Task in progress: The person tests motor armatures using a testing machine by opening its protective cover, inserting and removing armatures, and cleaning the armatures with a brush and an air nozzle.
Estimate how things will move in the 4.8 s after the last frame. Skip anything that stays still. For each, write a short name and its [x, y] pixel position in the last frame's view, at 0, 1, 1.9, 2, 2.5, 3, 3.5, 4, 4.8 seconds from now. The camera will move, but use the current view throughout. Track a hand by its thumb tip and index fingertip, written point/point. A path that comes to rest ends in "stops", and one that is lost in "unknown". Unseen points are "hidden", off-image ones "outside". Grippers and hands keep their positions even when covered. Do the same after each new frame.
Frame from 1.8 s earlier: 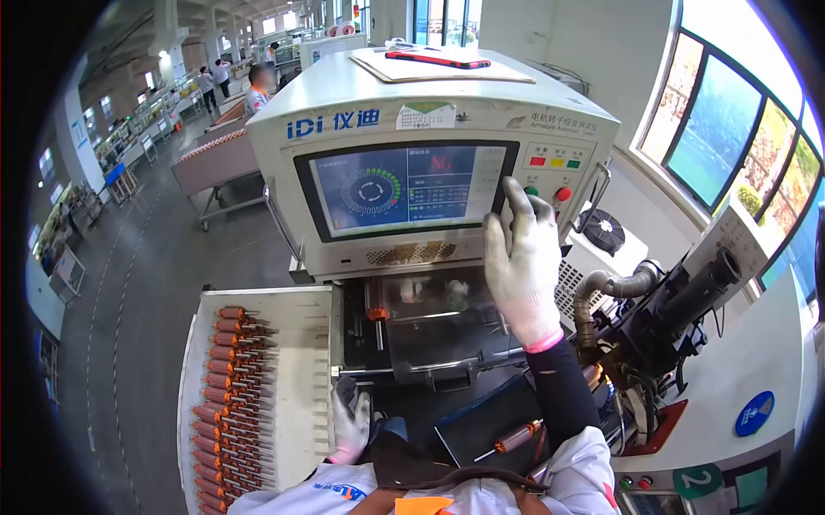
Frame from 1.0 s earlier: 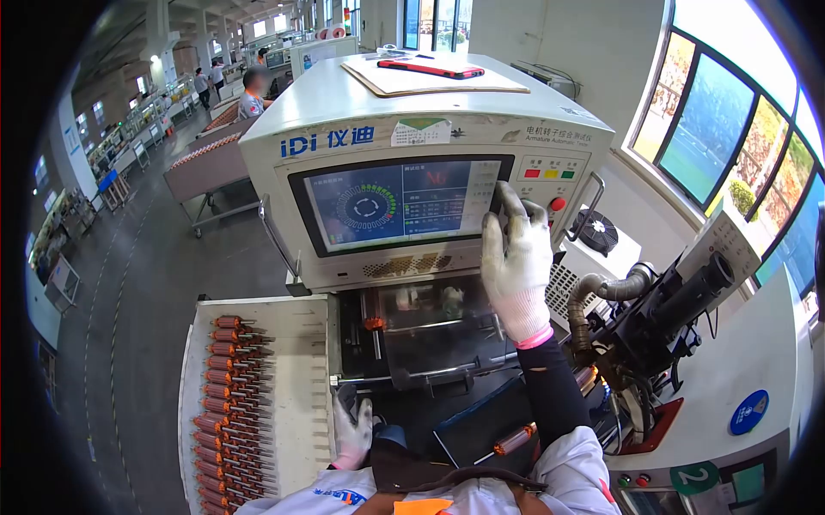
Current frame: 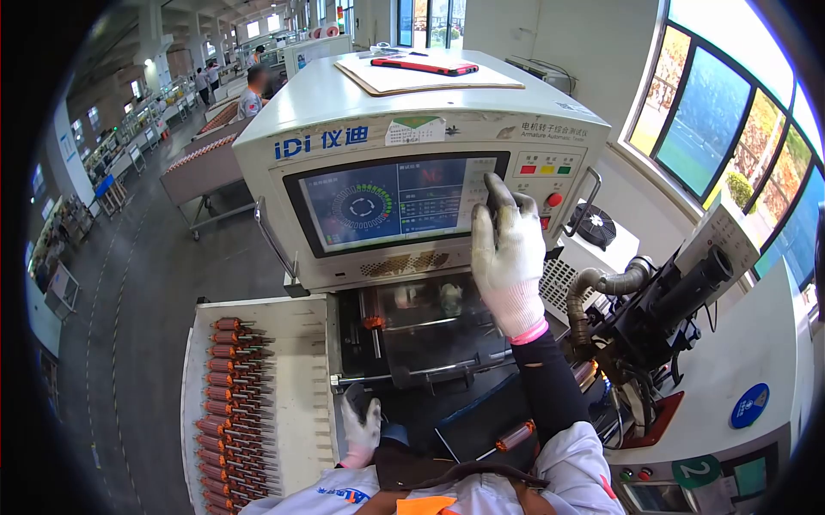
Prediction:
transparent protective cover: [445, 330] [419, 331] [375, 326] [370, 327] [368, 328] [366, 329] [446, 309] [440, 313] [327, 337]
copper-wound motor armature: [373, 309] [373, 309] [373, 309] [373, 309] [373, 309] [373, 309] [373, 309] [377, 302] [345, 307]
left hand: [374, 402]/[356, 388] [360, 395]/[352, 381] [351, 374]/[353, 386] [340, 378]/[349, 387] [333, 380]/[348, 387] [331, 383]/[342, 389] [342, 320]/[351, 332] [375, 304]/[396, 322] [315, 354]/[336, 363]
right hand: [488, 212]/[497, 179] [454, 374]/[467, 361] [424, 382]/[435, 367] [423, 382]/[433, 367] [423, 382]/[434, 368] [424, 382]/[434, 369] [463, 370]/[475, 358] [454, 376]/[464, 362] unknown

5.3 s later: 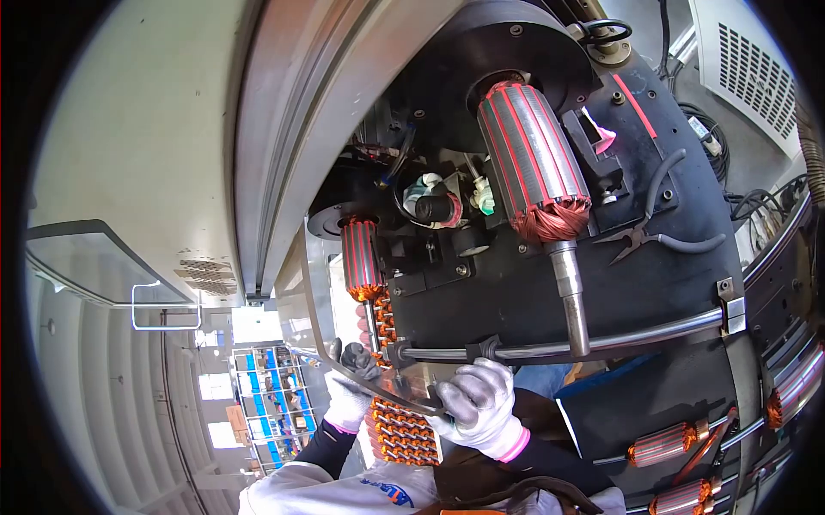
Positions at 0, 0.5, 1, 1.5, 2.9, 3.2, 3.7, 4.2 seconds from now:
transparent protective cover: [316, 331] [315, 332] [331, 326] [325, 329] [314, 338] [344, 322] [328, 334] [316, 337]
left hand: [333, 342]/[355, 349] [333, 343]/[357, 351] [340, 267]/[394, 291] [345, 282]/[389, 298] [327, 342]/[347, 360] [365, 307]/[376, 303] [337, 274]/[386, 288] [317, 334]/[346, 344]
right hand: [425, 412]/[435, 386] [425, 415]/[437, 389] [463, 421]/[497, 396] [454, 414]/[480, 392] [431, 410]/[446, 389] [474, 422]/[532, 390] [469, 418]/[510, 391] [431, 404]/[451, 390]

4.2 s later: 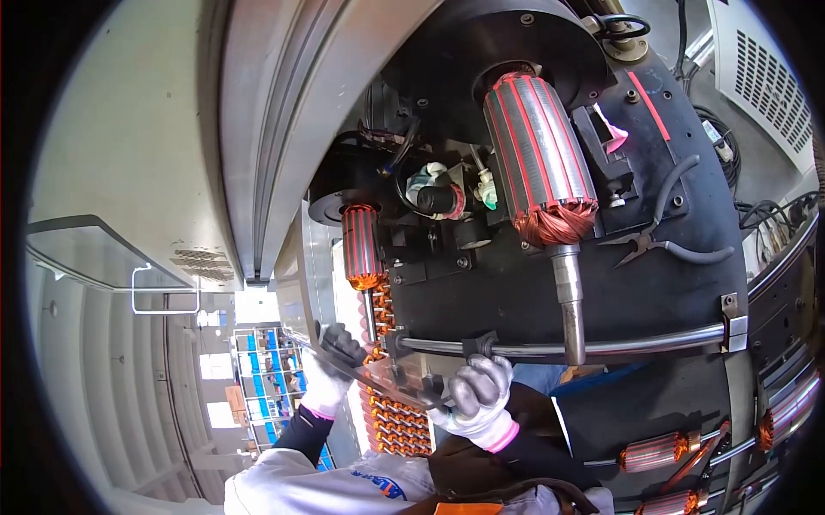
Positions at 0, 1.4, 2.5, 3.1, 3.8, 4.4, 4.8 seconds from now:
transparent protective cover: [313, 324] [334, 321] [314, 327] [313, 325] [417, 288] [464, 269] [445, 257]
copper-wound motor armature: [362, 245] [363, 246] [362, 246] [362, 246] [381, 245] [362, 393] [598, 509]
left hand: [315, 321]/[343, 332] [342, 252]/[389, 272] [318, 325]/[343, 335] [320, 323]/[342, 339] [317, 282]/[364, 303] [323, 443]/[343, 418] outside
right hand: [425, 397]/[445, 385] [475, 409]/[523, 396] [426, 397]/[451, 383] [426, 400]/[455, 383] [473, 453]/[540, 458] outside/[403, 477] outside

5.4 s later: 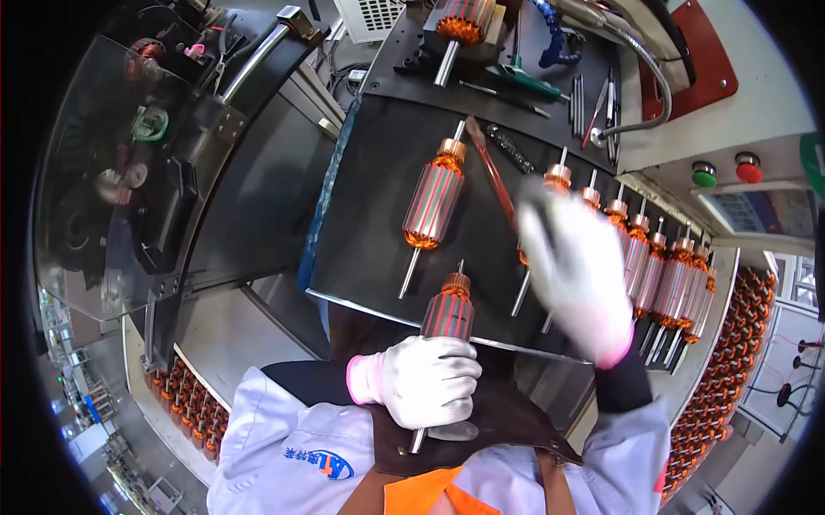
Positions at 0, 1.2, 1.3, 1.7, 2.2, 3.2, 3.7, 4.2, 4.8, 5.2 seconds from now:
copper-wound motor armature: [447, 324] [426, 337] [426, 333] [414, 342] [414, 350] stops
black tape-wrapped blade tool: [511, 148] [501, 233] [501, 233] [487, 235] [483, 241] [482, 247] [483, 252] [485, 254] [481, 247] [472, 255]
left hand: [462, 423]/[466, 399] [435, 418]/[430, 390] [438, 403]/[433, 383] [432, 406]/[426, 399] [428, 427]/[419, 404] [423, 410]/[418, 403] [427, 411]/[419, 398] [430, 406]/[418, 400] [431, 399]/[422, 399] [434, 402]/[426, 400]
right hand: [519, 226]/[525, 201] [522, 210]/[501, 210] [521, 214]/[500, 215] [511, 212]/[486, 219] [504, 215]/[487, 227] [499, 222]/[484, 236] [501, 225]/[483, 245] [509, 224]/[489, 243] [502, 225]/[485, 235] [495, 234]/[474, 248]

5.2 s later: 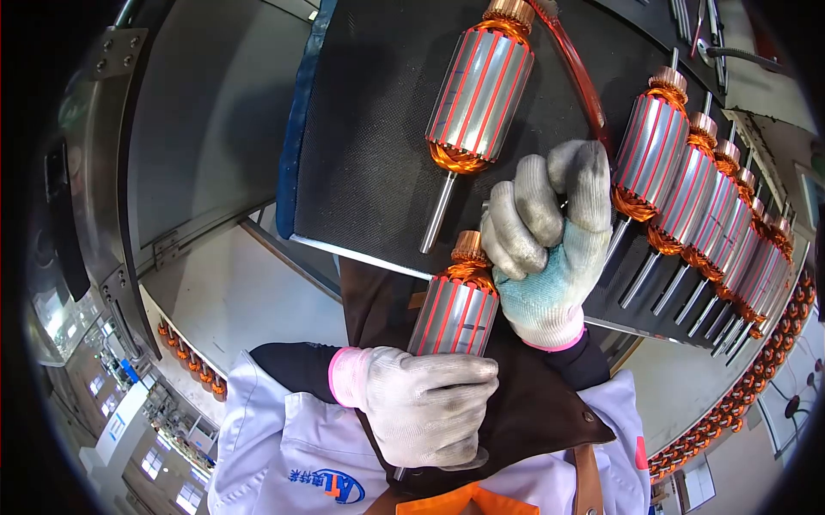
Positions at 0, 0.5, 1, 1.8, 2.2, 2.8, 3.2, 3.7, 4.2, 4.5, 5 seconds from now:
black tape-wrapped blade tool: [562, 203] [559, 181] [561, 192] [557, 181] [560, 180] [564, 180] [567, 179] [554, 174] hidden hidden hidden
left hand: [470, 424]/[459, 419] [462, 433]/[455, 420] [465, 433]/[450, 420] [458, 426]/[442, 418] [461, 427]/[441, 417] [462, 422]/[441, 418] [462, 420]/[443, 418] [464, 432]/[460, 420] [452, 423]/[468, 416] [466, 429]/[469, 422] [465, 434]/[472, 426]
right hand: [608, 167]/[568, 190] [602, 134]/[572, 170] [600, 152]/[568, 179] [587, 140]/[560, 163] [576, 128]/[550, 170] [575, 134]/[544, 180] [590, 137]/[571, 165] [583, 131]/[559, 159] [642, 150]/[622, 178] [620, 146]/[601, 177] [604, 141]/[587, 168]

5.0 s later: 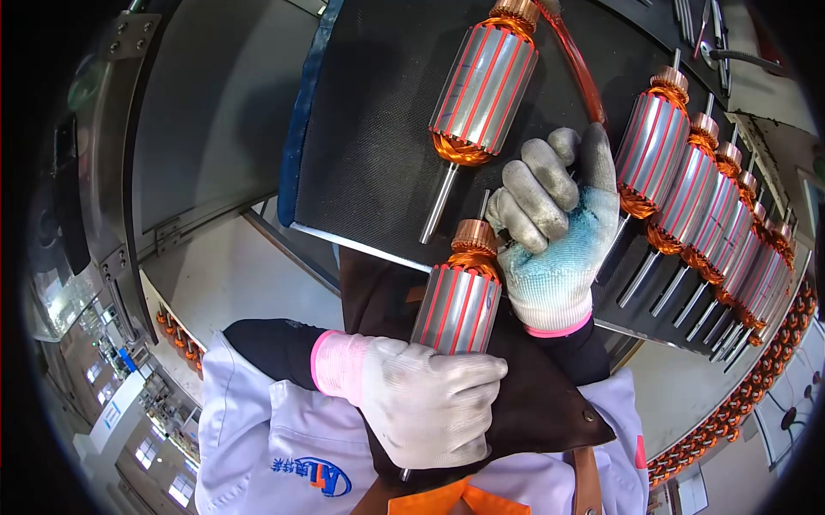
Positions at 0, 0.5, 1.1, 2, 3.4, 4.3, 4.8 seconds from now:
copper-wound motor armature: [458, 312] [457, 313] [453, 315] [454, 314] [429, 336] [434, 332] [438, 335]
red-handled brush: [579, 71] [579, 71] [579, 71] [579, 71] [477, 268] [480, 282] [465, 254]
left hand: [457, 428]/[463, 420] [457, 433]/[467, 411] [444, 429]/[464, 416] [464, 414]/[450, 416] [430, 445]/[420, 443] [423, 455]/[435, 446] [423, 458]/[448, 444]
right hand: [603, 135]/[585, 160] [600, 128]/[573, 143] [586, 121]/[559, 147] [587, 117]/[557, 163] [499, 288]/[483, 244] [496, 287]/[485, 254] [493, 301]/[473, 258]

